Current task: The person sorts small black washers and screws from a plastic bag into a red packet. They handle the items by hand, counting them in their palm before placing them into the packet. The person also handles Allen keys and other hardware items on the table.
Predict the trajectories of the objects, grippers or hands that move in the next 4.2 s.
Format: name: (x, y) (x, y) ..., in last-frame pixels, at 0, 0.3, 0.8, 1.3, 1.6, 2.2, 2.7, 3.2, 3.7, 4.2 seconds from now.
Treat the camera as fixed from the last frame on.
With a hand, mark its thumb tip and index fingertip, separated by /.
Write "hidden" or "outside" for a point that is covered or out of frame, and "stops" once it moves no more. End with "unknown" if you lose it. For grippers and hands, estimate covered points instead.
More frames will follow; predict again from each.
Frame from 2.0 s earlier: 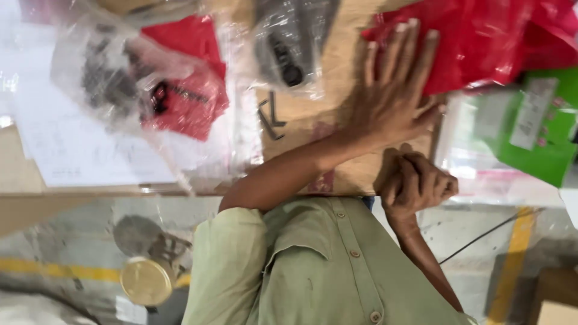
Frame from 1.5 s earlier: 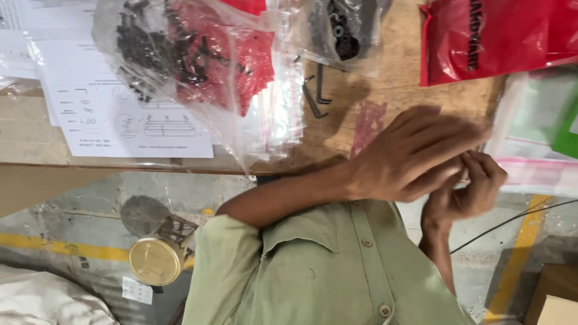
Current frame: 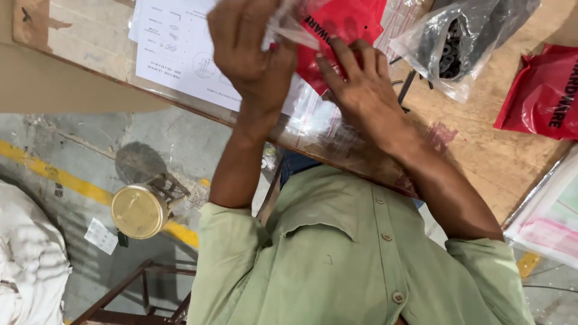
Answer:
small red plastic packet: (336, 36) (350, 59) (415, 137) (412, 135) (387, 128) (399, 140) stops
clear bag of black screws: (282, 16) (284, 31) (310, 2) stops
bunch of small black washers: hidden hidden hidden hidden hidden hidden hidden (472, 51) (432, 89) (441, 88)
left hand: (287, 13)/outside (324, 57)/(278, 21) (411, 163)/(424, 119) (389, 148)/(401, 140) (361, 142)/(373, 132) (400, 154)/(418, 144) (392, 155)/(427, 141) (427, 99)/(435, 71) (411, 67)/(448, 65) (415, 68)/(458, 60)
right hand: (339, 86)/(322, 58) (340, 90)/(335, 71) (416, 153)/(429, 147) (397, 189)/(414, 151) (444, 82)/(449, 66) (456, 63)/(452, 43) (445, 64)/(443, 51) (473, 52)/(478, 43) (462, 86)/(465, 71) (475, 78)/(482, 64)

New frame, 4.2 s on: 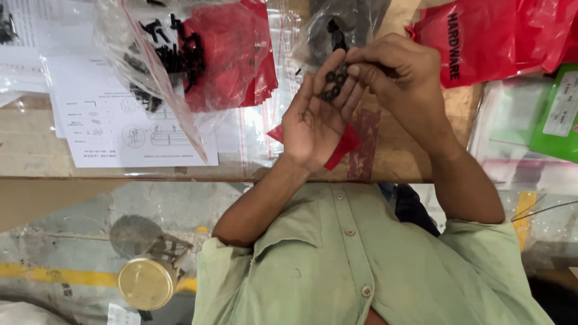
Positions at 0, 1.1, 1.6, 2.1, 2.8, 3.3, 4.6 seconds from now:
left hand: (306, 74)/(341, 52) (302, 72)/(342, 44) (293, 72)/(340, 46) (292, 71)/(342, 47) (270, 73)/(337, 41) (275, 75)/(343, 44) (276, 76)/(343, 46)
right hand: (354, 66)/(352, 54) (343, 106)/(339, 86) (344, 110)/(327, 84) (339, 119)/(329, 105) (357, 114)/(337, 90) (371, 96)/(371, 78) (357, 108)/(356, 84)

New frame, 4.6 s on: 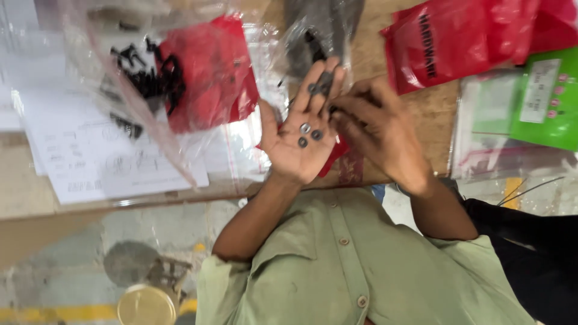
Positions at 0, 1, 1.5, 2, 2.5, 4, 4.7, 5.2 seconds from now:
bunch of small black washers: (314, 110) (319, 114) (320, 120) (305, 128) (298, 135) (302, 118) (310, 133) (311, 129)
left hand: (257, 99)/(320, 64) (260, 102)/(326, 67) (268, 104)/(331, 73) (257, 111)/(309, 80) (246, 120)/(302, 89) (253, 100)/(313, 73) (261, 112)/(317, 87) (265, 112)/(317, 84)
right hand: (340, 121)/(337, 99) (347, 109)/(345, 84) (341, 111)/(333, 95) (349, 101)/(343, 86) (358, 77)/(353, 63) (331, 44)/(328, 42) (362, 110)/(352, 105) (340, 118)/(336, 99)

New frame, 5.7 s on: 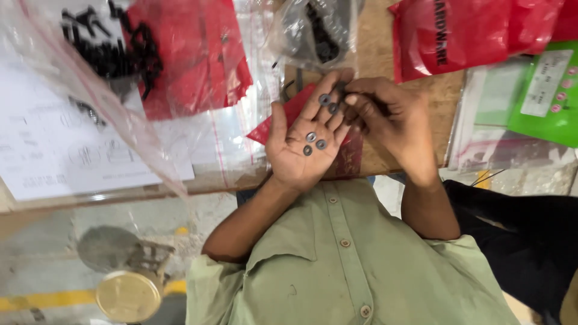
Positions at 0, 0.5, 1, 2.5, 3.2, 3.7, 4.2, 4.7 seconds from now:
bunch of small black washers: (322, 125) (317, 115) (326, 105) (333, 121) (330, 116) (323, 115) (300, 132) (279, 138)
left hand: (274, 103)/(333, 77) (275, 88)/(342, 70) (283, 75)/(350, 64) (268, 95)/(341, 76) (267, 92)/(341, 65) (261, 96)/(328, 68) (275, 106)/(306, 98) (269, 105)/(277, 128)
right hand: (353, 98)/(351, 88) (469, 99)/(448, 87) (441, 105)/(431, 92) (372, 124)/(400, 106) (326, 161)/(340, 134) (382, 134)/(404, 117) (386, 122)/(400, 109) (336, 41)/(332, 32)

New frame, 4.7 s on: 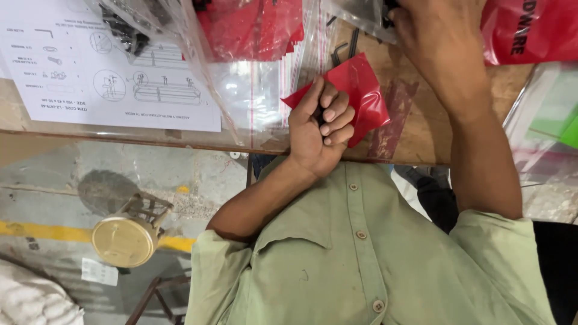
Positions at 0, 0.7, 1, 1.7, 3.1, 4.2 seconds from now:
bunch of small black washers: (320, 116) (319, 115) (318, 118) (323, 116) (342, 126) (351, 125)
small bunch of black washers: hidden hidden (454, 29) (439, 90) stops
left hand: (317, 78)/(321, 104) (318, 77)/(321, 103) (319, 77)/(321, 103) (321, 73)/(325, 97) (339, 83)/(347, 106) (334, 84)/(377, 88)
right hand: (408, 18)/(407, 7) outside (474, 25)/(469, 3) (460, 105)/(486, 75) (462, 95)/(468, 73) (449, 114)/(462, 106)

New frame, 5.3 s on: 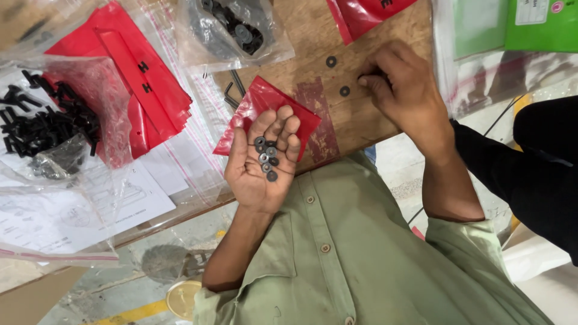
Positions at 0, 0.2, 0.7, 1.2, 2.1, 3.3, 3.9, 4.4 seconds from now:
bunch of small black washers: (267, 157) (269, 155) (268, 154) (267, 152) (268, 152) (253, 132) (254, 129) (268, 150)
small bunch of black washers: (340, 78) (340, 78) (341, 89) (349, 94) (358, 87) hidden (354, 95) (371, 99)
left hand: (236, 130)/(270, 115) (238, 128)/(271, 113) (237, 125)/(270, 110) (237, 124)/(270, 109) (240, 125)/(273, 110) (226, 108)/(254, 96) (226, 105)/(253, 94) (238, 121)/(273, 103)
right hand: (364, 79)/(369, 70) (361, 91)/(364, 80) (345, 104)/(345, 93) (350, 101)/(348, 85) (355, 96)/(359, 79) (362, 93)/(362, 80) (368, 85)/(367, 92) (382, 110)/(355, 70)

